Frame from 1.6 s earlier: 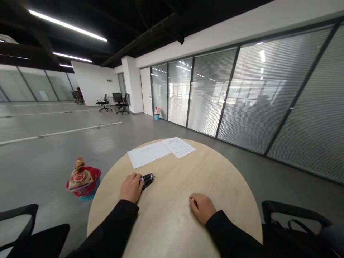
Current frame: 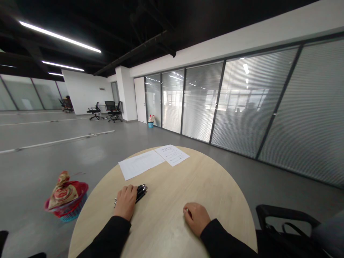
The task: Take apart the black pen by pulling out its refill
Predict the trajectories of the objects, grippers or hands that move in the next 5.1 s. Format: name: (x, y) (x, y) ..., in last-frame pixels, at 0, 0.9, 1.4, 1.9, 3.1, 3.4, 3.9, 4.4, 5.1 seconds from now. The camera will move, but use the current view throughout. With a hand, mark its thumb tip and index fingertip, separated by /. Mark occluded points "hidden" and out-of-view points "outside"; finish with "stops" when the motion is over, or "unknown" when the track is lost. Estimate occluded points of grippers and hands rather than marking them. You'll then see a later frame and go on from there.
left hand: (134, 193)/(137, 191) (171, 198)/(169, 199) (163, 206)/(161, 209) stops
right hand: (187, 211)/(185, 214) (180, 204)/(179, 204) (186, 203)/(182, 202) (185, 201)/(185, 201) (187, 202)/(186, 204) (186, 202)/(186, 204) (186, 201)/(187, 205) (188, 203)/(188, 206) (188, 202)/(188, 208)

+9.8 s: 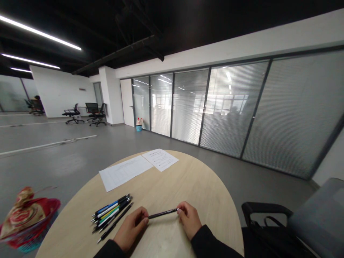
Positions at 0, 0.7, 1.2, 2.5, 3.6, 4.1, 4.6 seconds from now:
black pen barrel: (163, 213) (163, 213) (163, 213) (163, 214) (168, 203) stops
left hand: (150, 218)/(147, 222) (150, 217)/(147, 222) (149, 218)/(146, 223) (149, 218)/(146, 223) (156, 207)/(154, 210) (159, 207)/(159, 208) (159, 208)/(158, 212)
right hand: (179, 211)/(177, 212) (178, 210)/(178, 213) (178, 209)/(179, 213) (178, 210)/(179, 215) (179, 199)/(180, 203) stops

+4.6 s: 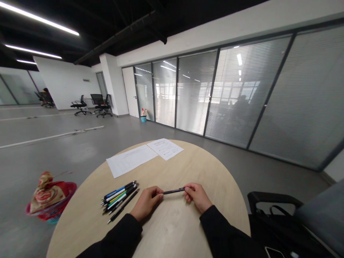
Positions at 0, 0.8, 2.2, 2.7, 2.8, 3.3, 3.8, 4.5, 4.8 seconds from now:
left hand: (164, 195)/(163, 198) (166, 193)/(162, 201) (164, 193)/(163, 199) (164, 196)/(163, 197) (164, 195)/(163, 197) (164, 195)/(164, 189) (164, 193)/(162, 199) stops

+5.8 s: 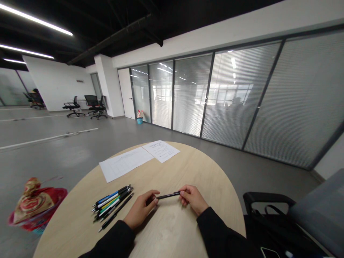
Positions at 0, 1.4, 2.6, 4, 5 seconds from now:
black pen barrel: (169, 195) (170, 193) (171, 192) (171, 192) (176, 190)
thin pen refill: hidden hidden hidden (157, 196) (157, 188)
left hand: (159, 199)/(161, 196) (155, 196)/(156, 193) (154, 200)/(155, 195) (155, 197)/(156, 200) (150, 193)/(151, 194)

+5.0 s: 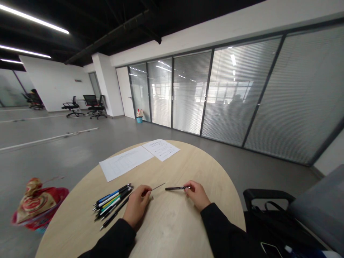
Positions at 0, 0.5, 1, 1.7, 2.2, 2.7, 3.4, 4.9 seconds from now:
thin pen refill: (158, 186) (160, 188) (161, 190) (167, 198) stops
left hand: (150, 191)/(151, 192) (153, 192)/(153, 195) (153, 193)/(154, 195) (156, 197)/(158, 200) (148, 192)/(149, 193) (147, 195)/(150, 197) (150, 195)/(151, 196) (144, 197)/(148, 195)
right hand: (185, 190)/(184, 188) (186, 197)/(180, 195) (184, 197)/(180, 196) (179, 199)/(177, 202) (181, 201)/(179, 204) (180, 202)/(179, 205) (181, 203)/(179, 205) (189, 190)/(188, 193)

